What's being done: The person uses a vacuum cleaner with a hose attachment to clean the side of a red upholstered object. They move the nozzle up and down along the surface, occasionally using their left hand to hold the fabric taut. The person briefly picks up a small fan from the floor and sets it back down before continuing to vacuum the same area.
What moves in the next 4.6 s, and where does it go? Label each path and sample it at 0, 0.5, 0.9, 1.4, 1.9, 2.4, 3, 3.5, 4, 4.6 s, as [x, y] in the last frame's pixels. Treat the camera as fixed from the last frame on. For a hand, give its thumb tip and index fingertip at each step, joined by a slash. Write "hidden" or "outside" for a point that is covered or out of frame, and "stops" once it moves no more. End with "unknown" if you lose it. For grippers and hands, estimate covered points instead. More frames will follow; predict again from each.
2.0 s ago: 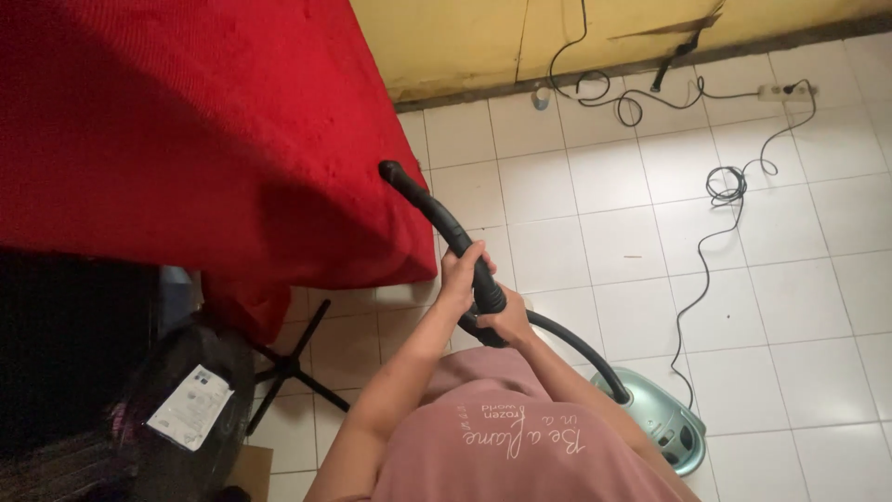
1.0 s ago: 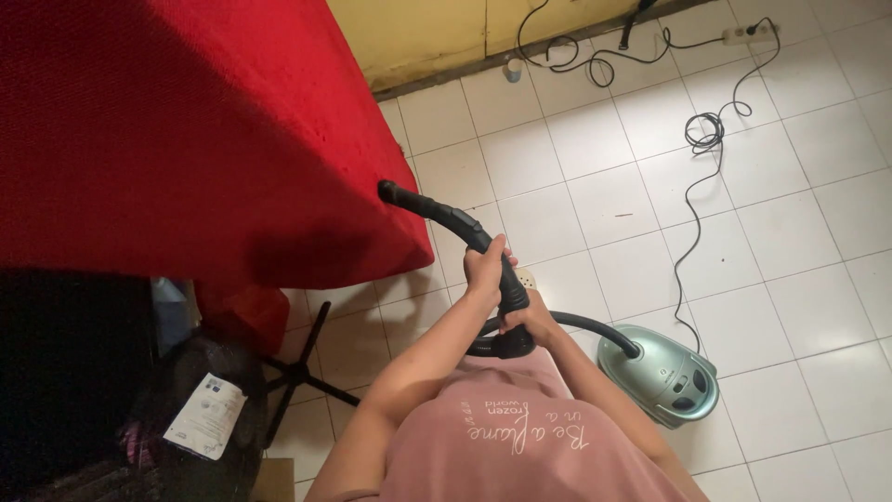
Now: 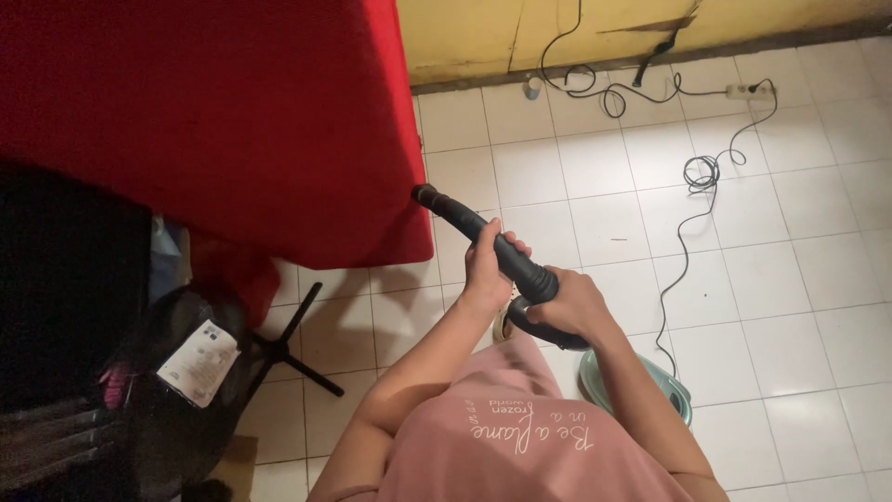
black vacuum hose with handle and nozzle: [491, 241] [425, 254] [378, 248] [411, 260] [481, 243] [520, 194] [521, 85] [496, 74] [492, 106] [491, 143]
left hand: [501, 218]/[498, 231] [425, 225]/[424, 236] [368, 220]/[366, 231] [415, 246]/[412, 246] [502, 238]/[498, 234] [544, 184]/[534, 183] [492, 163]/[485, 157] [410, 120]/[338, 115] [362, 127]/[319, 133] [348, 110]/[312, 89]
right hand: [528, 322]/[537, 298] [466, 313]/[474, 288] [421, 302]/[424, 269] [468, 304]/[474, 275] [541, 301]/[545, 278] [568, 259]/[564, 240] [520, 155]/[521, 145] [501, 131]/[493, 125] [498, 163]/[490, 158] [496, 206]/[492, 200]

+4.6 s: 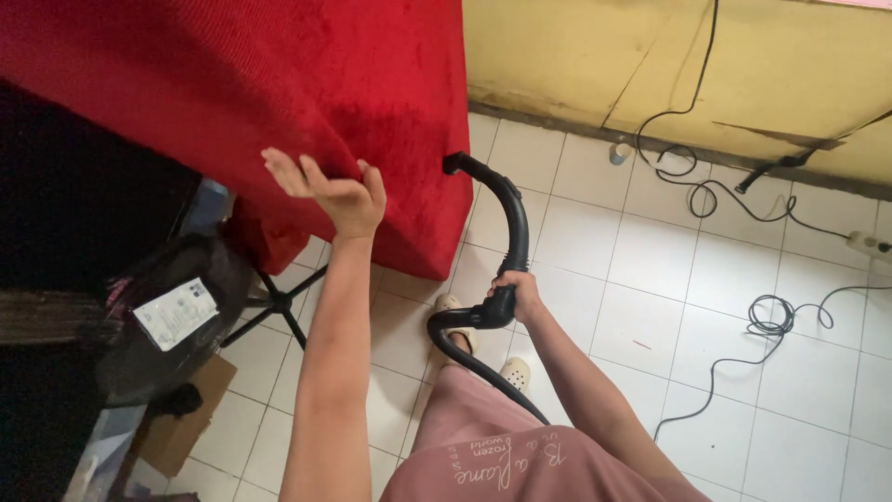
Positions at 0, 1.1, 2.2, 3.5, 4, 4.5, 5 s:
black vacuum hose with handle and nozzle: [516, 219] [471, 268] [464, 310] [474, 293] [483, 277] [483, 277] [482, 257]
left hand: [357, 162]/[302, 152] [381, 150]/[340, 126] [392, 150]/[365, 131] [388, 153]/[359, 135] [393, 155]/[363, 135] [392, 152]/[359, 134] [391, 155]/[356, 131]
right hand: [493, 283]/[495, 274] [434, 325]/[446, 317] [427, 383]/[433, 378] [429, 387]/[435, 377] [435, 376]/[446, 364] [438, 359]/[446, 347] [438, 329]/[442, 323]

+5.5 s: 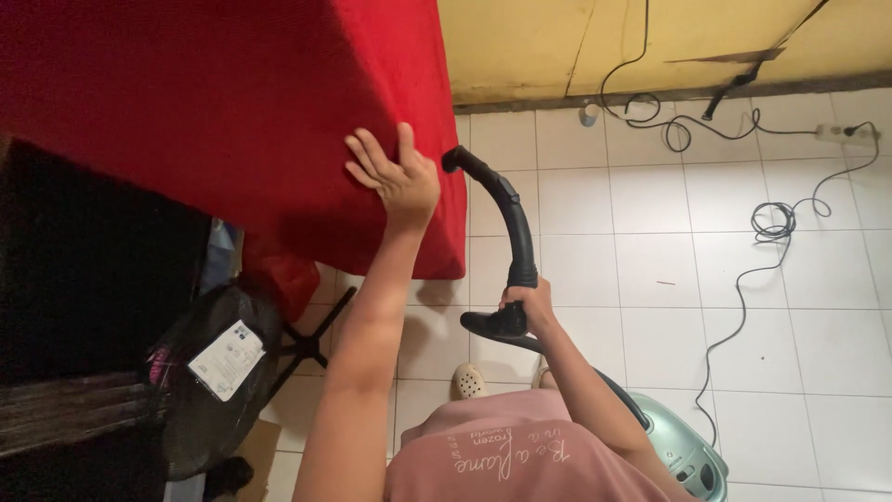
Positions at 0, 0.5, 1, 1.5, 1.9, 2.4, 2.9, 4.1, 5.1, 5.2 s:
black vacuum hose with handle and nozzle: [514, 220] [597, 220] [626, 218] [615, 214] [602, 165] [541, 171] [544, 171] [537, 213] [521, 271] [523, 276]
left hand: [397, 150]/[402, 125] [517, 174]/[511, 136] [543, 162]/[543, 129] [519, 169]/[528, 115] [439, 133]/[443, 100] [346, 90]/[275, 110] [333, 104]/[287, 110] [340, 84]/[301, 83] [366, 74]/[370, 42] [364, 75]/[370, 43]
right hand: [502, 298]/[505, 291] [578, 315]/[579, 304] [611, 314]/[610, 299] [606, 312]/[602, 294] [599, 260]/[585, 240] [560, 256]/[541, 240] [561, 252]/[545, 238] [543, 292]/[527, 274] [500, 349]/[498, 334] [500, 353]/[499, 338]

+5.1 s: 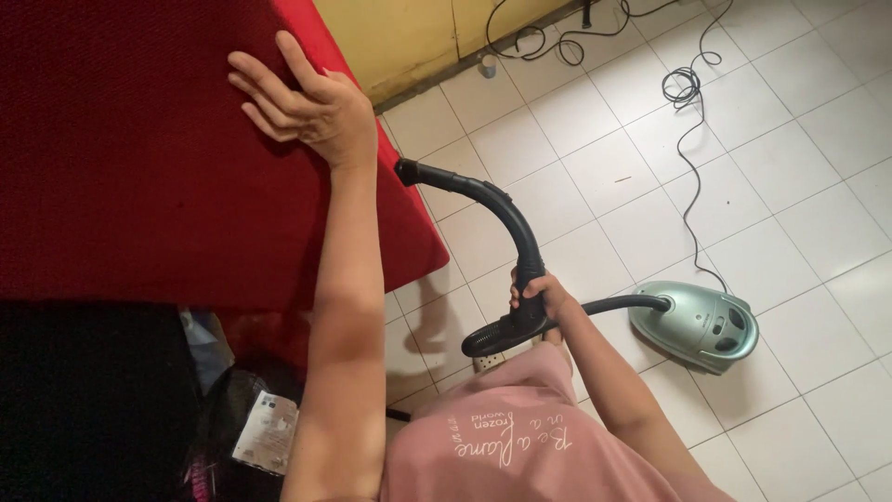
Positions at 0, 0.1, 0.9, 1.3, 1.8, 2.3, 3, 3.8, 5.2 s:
black vacuum hose with handle and nozzle: [509, 216] [512, 221] [500, 80] [484, 63] [469, 92] [471, 107] [489, 154] [498, 208] [327, 329]
left hand: [288, 80]/[282, 39] [286, 81]/[281, 41] [331, 88]/[303, 75] [321, 132]/[295, 124] [319, 127]/[291, 129] [317, 124]/[293, 123] [340, 69]/[319, 45] [441, 168]/[461, 173] [283, 303]/[293, 301]
right hand: [525, 295]/[516, 283] [527, 298]/[518, 286] [525, 178]/[510, 162] [515, 136]/[497, 127] [503, 155]/[488, 149] [507, 169]/[492, 164] [506, 232]/[497, 219] [534, 301]/[541, 271] [402, 365]/[390, 337]

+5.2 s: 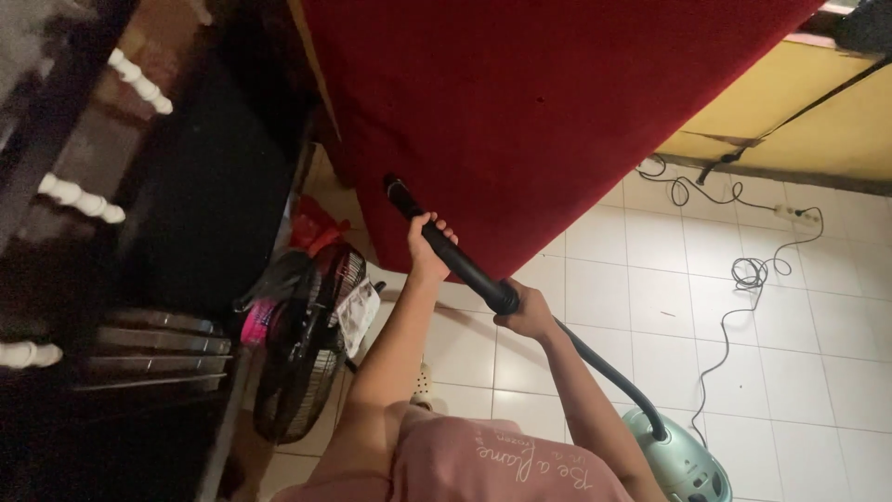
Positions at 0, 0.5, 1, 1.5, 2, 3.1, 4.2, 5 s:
black vacuum hose with handle and nozzle: [449, 254] [463, 247] [507, 242] [528, 245] [529, 247] [528, 264] [495, 243] [589, 232]
left hand: [430, 211]/[433, 216] [442, 206]/[444, 210] [488, 204]/[488, 209] [510, 205]/[510, 210] [513, 205]/[513, 207] [528, 226]/[526, 230] [481, 199]/[480, 210] [579, 183]/[581, 201]
right hand: [493, 321]/[494, 293] [501, 311]/[502, 284] [556, 307]/[552, 286] [571, 308]/[569, 289] [567, 312]/[568, 291] [556, 343]/[559, 318] [527, 317]/[527, 296] [618, 332]/[615, 307]

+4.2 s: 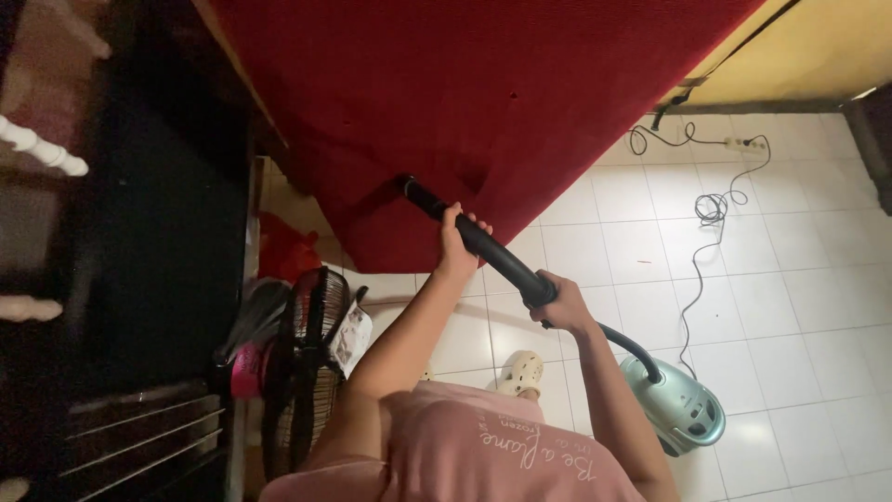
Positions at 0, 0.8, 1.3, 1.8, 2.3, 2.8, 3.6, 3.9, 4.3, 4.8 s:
black vacuum hose with handle and nozzle: [484, 245] [579, 220] [629, 225] [639, 238] [578, 240] [514, 250] [560, 226] [595, 239] [611, 252] [538, 286]
left hand: [462, 202]/[462, 213] [562, 174]/[566, 191] [615, 180]/[607, 195] [627, 194]/[617, 208] [546, 197]/[547, 209] [478, 215]/[486, 226] [576, 192]/[564, 197] [613, 205]/[599, 209] [637, 220]/[620, 224] [520, 243]/[519, 255]
right hand: [530, 315]/[525, 293] [621, 314]/[614, 290] [664, 315]/[657, 293] [673, 324]/[665, 302] [631, 313]/[619, 292] [581, 310]/[568, 289] [609, 315]/[609, 293] [622, 336]/[624, 309] [622, 353]/[626, 327] [581, 352]/[588, 319]

